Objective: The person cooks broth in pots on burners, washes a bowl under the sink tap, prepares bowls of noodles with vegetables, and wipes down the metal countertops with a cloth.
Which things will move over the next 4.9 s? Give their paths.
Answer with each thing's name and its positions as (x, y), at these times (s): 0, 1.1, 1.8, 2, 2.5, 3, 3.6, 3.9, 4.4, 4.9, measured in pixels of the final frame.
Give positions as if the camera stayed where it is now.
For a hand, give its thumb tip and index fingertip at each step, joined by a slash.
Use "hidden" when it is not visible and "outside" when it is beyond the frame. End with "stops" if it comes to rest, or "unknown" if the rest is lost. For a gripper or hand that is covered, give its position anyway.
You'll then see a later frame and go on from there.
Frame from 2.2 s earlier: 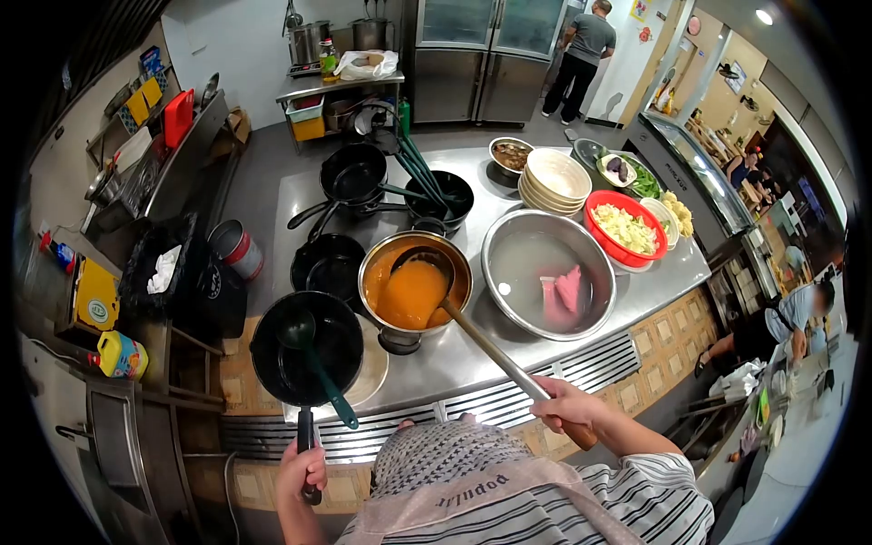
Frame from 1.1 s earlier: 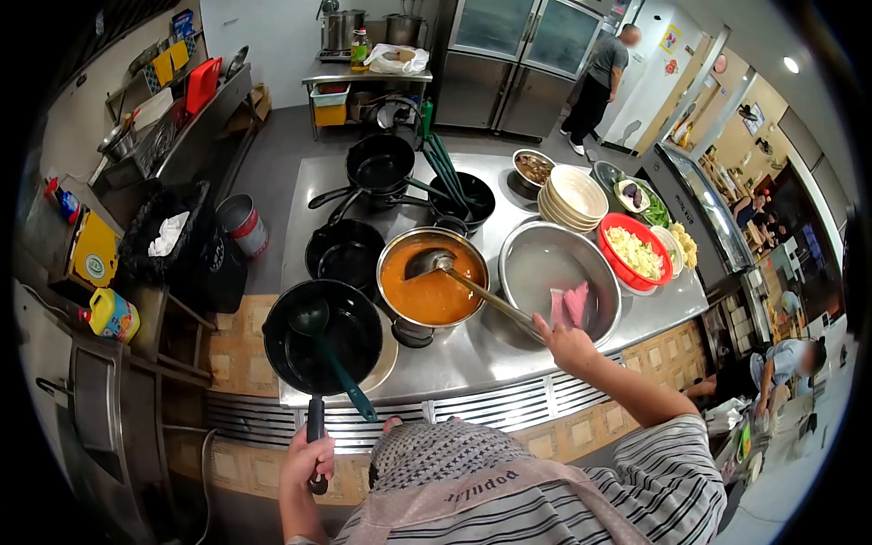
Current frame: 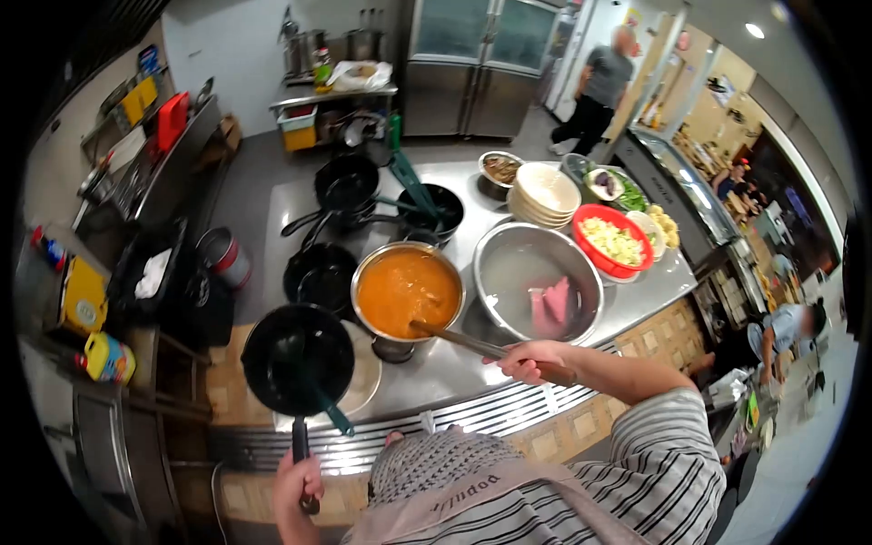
black saucepan: (297, 360) (309, 357) (309, 357) (309, 356) (314, 348) (319, 343) (359, 323) (364, 318) (364, 313) (348, 322)
green plastic ladle: (313, 381) (319, 374) (317, 375) (318, 374) (322, 367) (327, 361) (371, 347) (386, 349) (374, 333) (357, 343)
long metal ladle with wooden handle: (461, 339) (482, 342) (459, 318) (465, 323) (482, 329) (490, 325) (488, 334) (481, 345) (479, 333) (486, 313)
left hand: (315, 461)/(308, 456) (324, 455)/(317, 453) (325, 457)/(317, 454) (323, 457)/(316, 453) (314, 451)/(308, 446) (313, 442)/(307, 438) (346, 402)/(338, 401) (357, 396)/(351, 393) (357, 398)/(350, 395) (340, 417)/(333, 413)
right hand: (503, 365)/(492, 364) (530, 420)/(523, 385) (522, 370)/(509, 342) (506, 364)/(502, 356) (532, 359)/(518, 354) (551, 354)/(534, 354) (580, 381)/(543, 362) (555, 413)/(528, 379) (561, 419)/(547, 370) (541, 386)/(530, 343)

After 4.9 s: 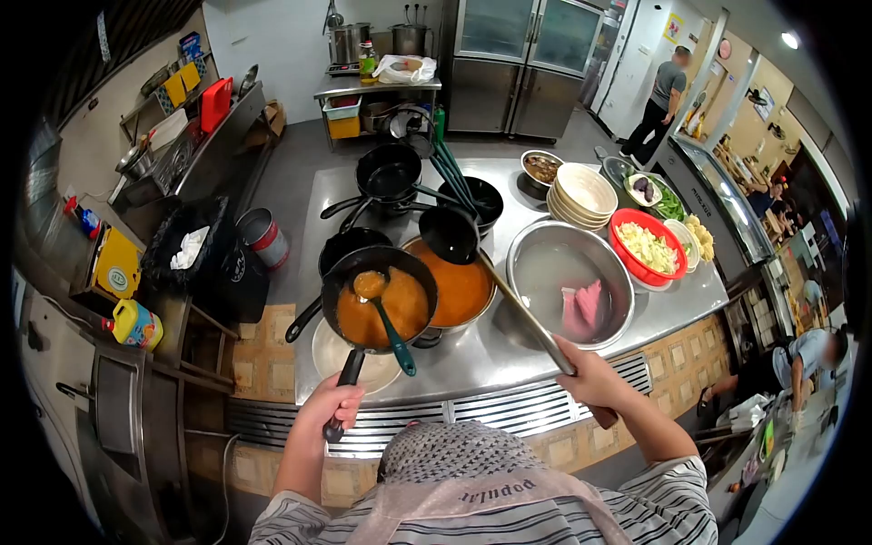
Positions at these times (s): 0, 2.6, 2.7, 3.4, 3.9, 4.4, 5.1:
black saucepan: (379, 300) hidden hidden (390, 281) (399, 276) (394, 279) (352, 285)
green plastic ladle: (386, 320) hidden hidden (416, 319) (447, 294) (445, 286) (388, 292)
long metal ladle with wooden handle: (515, 302) hidden hidden (461, 340) (481, 332) (500, 312) (525, 321)

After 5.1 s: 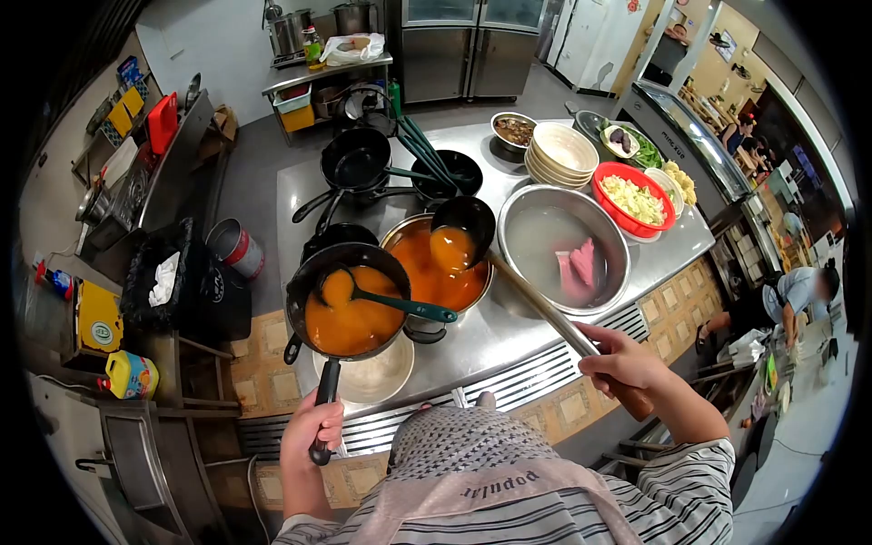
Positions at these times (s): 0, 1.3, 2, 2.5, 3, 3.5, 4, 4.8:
black saucepan: (347, 301) (390, 275) (355, 287) (621, 304) (760, 306) (773, 356) (777, 415) (769, 444)
green plastic ladle: (388, 300) (427, 276) (387, 292) (629, 311) (758, 314) (774, 370) (776, 423) (769, 448)
long metal ladle with wooden handle: (542, 308) (511, 310) (515, 307) hidden hidden hidden hidden hidden
left hand: (339, 406)/(333, 404) (363, 365)/(357, 362) (326, 392)/(323, 409) unknown
right hand: (584, 367)/(573, 329) (590, 419)/(579, 362) (560, 356)/(541, 318) unknown

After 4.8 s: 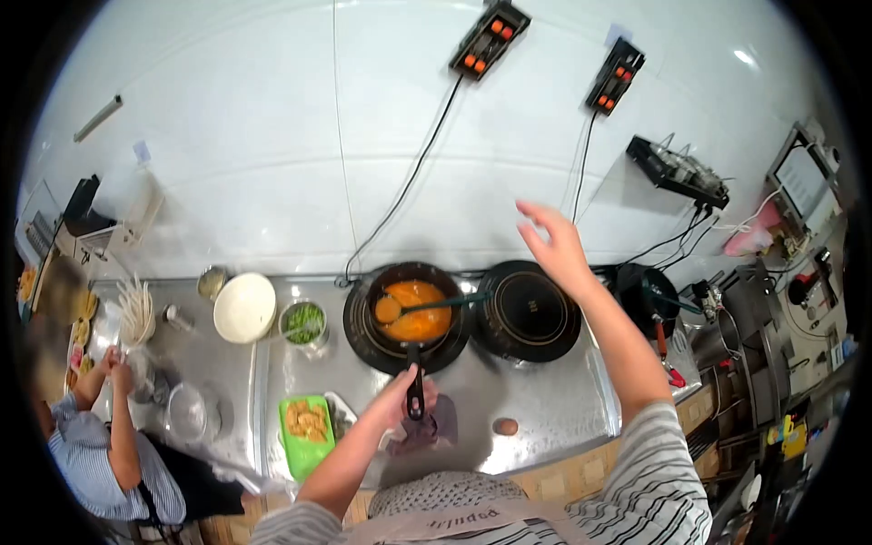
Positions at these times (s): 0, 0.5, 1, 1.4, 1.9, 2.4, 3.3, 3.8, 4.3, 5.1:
green tray with fried pieces: (307, 436) (303, 439) (296, 436) (253, 419) (263, 415) stops
white rectangular tray: (341, 416) (341, 416) (341, 416) (341, 416) (329, 448) (351, 402) (378, 346) (342, 423) (389, 435) outside
handful of clams: (342, 421) (342, 421) (342, 421) (342, 421) (335, 427) (349, 367) (404, 297) (392, 314) (392, 314) hidden
pink and purple cloth: (425, 426) (425, 426) (425, 426) (425, 426) (425, 426) (425, 426) (425, 426) (425, 426) (426, 422) (405, 433)
left hand: (416, 366)/(422, 376) (323, 474)/(329, 466) (268, 459)/(274, 459) (254, 456)/(253, 451) (300, 465)/(302, 461) (340, 450)/(333, 422) (370, 380)/(358, 359) (331, 453)/(326, 441) (378, 457)/(363, 436) outside
right hand: (525, 228)/(523, 206) (506, 66)/(512, 31) (478, 332)/(469, 306) (351, 460)/(357, 465) (357, 440)/(364, 447) (330, 424)/(324, 363) (385, 292)/(389, 290) (453, 339)/(445, 340) (434, 413)/(441, 397) (401, 429)/(398, 416)

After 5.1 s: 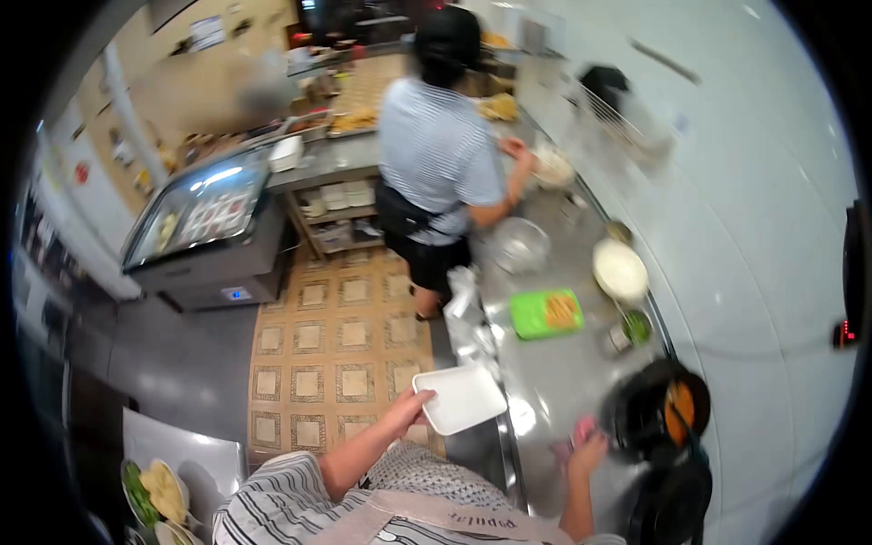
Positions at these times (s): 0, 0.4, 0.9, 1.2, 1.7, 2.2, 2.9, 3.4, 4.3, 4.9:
white rectangular tray: (461, 398) (304, 319) (263, 201) (275, 152) hidden hidden hidden hidden hidden hidden
left hand: (429, 395)/(433, 390) (283, 327)/(288, 324) (252, 219)/(253, 219) (267, 167)/(268, 165) (288, 159)/(292, 162) (324, 276)/(329, 282) (407, 413)/(408, 412) outside outside outside
right hand: (587, 436)/(596, 430) (456, 369)/(464, 358) (364, 307)/(365, 309) (354, 262)/(360, 263) (309, 277)/(318, 286) (296, 344)/(305, 346) (302, 456)/(310, 462) outside outside (151, 491)/(148, 488)

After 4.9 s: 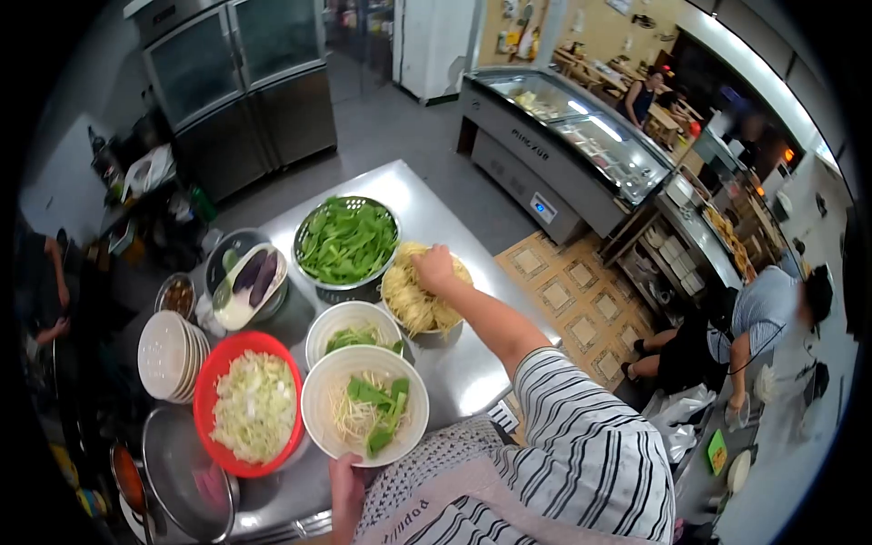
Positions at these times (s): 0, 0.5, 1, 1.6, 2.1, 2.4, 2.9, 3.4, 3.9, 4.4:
white bowl with sprouts and greens: (365, 406) (377, 388) (408, 412) (507, 452) (659, 497) (685, 501) (699, 502) stops
bundle of yellow noodles: (420, 263) (410, 290) (395, 405) (516, 454) (676, 493) (694, 491) (703, 492) stops
left hand: (354, 457)/(348, 433) (365, 438)/(360, 411) (376, 456)/(382, 434) (462, 482)/(465, 476) (642, 510)/(642, 497) (669, 495)/(665, 494) (692, 483)/(688, 487) (710, 469)/(704, 467) (718, 486)/(717, 485) (706, 540)/(696, 544)
right hand: (426, 273)/(422, 266) (437, 275)/(434, 259) (494, 406)/(493, 396) (629, 536)/(634, 539) (665, 528)/(672, 530) (661, 537)/(670, 540) outside outside outside outside

